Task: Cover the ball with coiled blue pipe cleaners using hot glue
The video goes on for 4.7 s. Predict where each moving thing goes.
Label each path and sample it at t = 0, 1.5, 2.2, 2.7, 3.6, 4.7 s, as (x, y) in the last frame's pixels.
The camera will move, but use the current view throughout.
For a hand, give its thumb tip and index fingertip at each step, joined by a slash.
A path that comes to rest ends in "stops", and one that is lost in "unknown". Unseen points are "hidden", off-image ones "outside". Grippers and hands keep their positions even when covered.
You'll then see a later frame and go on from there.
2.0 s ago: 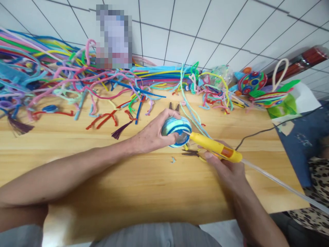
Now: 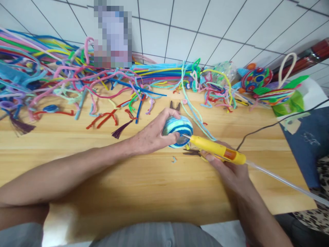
left hand: (180, 137)/(179, 120) (179, 138)/(180, 121) (179, 137)/(180, 120) (177, 137)/(180, 121) (177, 137)/(180, 121) (173, 132)/(178, 115)

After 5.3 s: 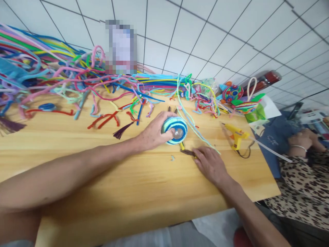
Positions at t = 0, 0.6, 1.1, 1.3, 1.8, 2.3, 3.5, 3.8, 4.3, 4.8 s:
yellow-handled pliers: (191, 154) (193, 145) (190, 143) stops
right hand: (196, 157)/(191, 149) (193, 150)/(191, 146) (189, 148)/(189, 144) stops

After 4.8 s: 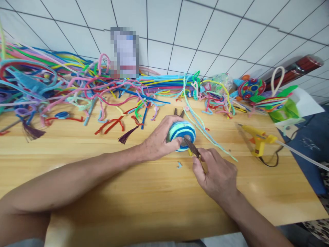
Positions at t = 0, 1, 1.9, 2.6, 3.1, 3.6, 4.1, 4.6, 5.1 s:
yellow-handled pliers: (195, 151) (218, 130) (216, 136) stops
right hand: (196, 156)/(196, 152) (216, 134)/(218, 134) (181, 142)/(190, 125) (180, 145)/(191, 127) (182, 145)/(191, 129) (184, 145)/(196, 127) unknown

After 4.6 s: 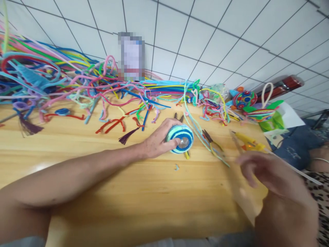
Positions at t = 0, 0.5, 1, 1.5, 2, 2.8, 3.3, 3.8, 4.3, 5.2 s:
left hand: (181, 142)/(183, 127) (181, 142)/(184, 127) (182, 144)/(186, 128) (182, 144)/(185, 129) (185, 143)/(185, 127) (184, 140)/(186, 127) (183, 142)/(185, 127) (185, 142)/(187, 127) (180, 146)/(185, 130) (180, 147)/(185, 142)

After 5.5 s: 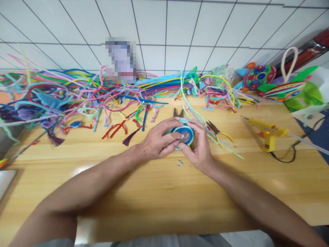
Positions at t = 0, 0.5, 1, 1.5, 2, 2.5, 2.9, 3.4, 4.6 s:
right hand: (179, 143)/(187, 125) (179, 144)/(187, 124) (180, 143)/(186, 124) (180, 143)/(186, 124) (187, 142)/(186, 123) (186, 141)/(185, 121) (183, 141)/(185, 121) (190, 137)/(184, 122) (182, 142)/(185, 121)

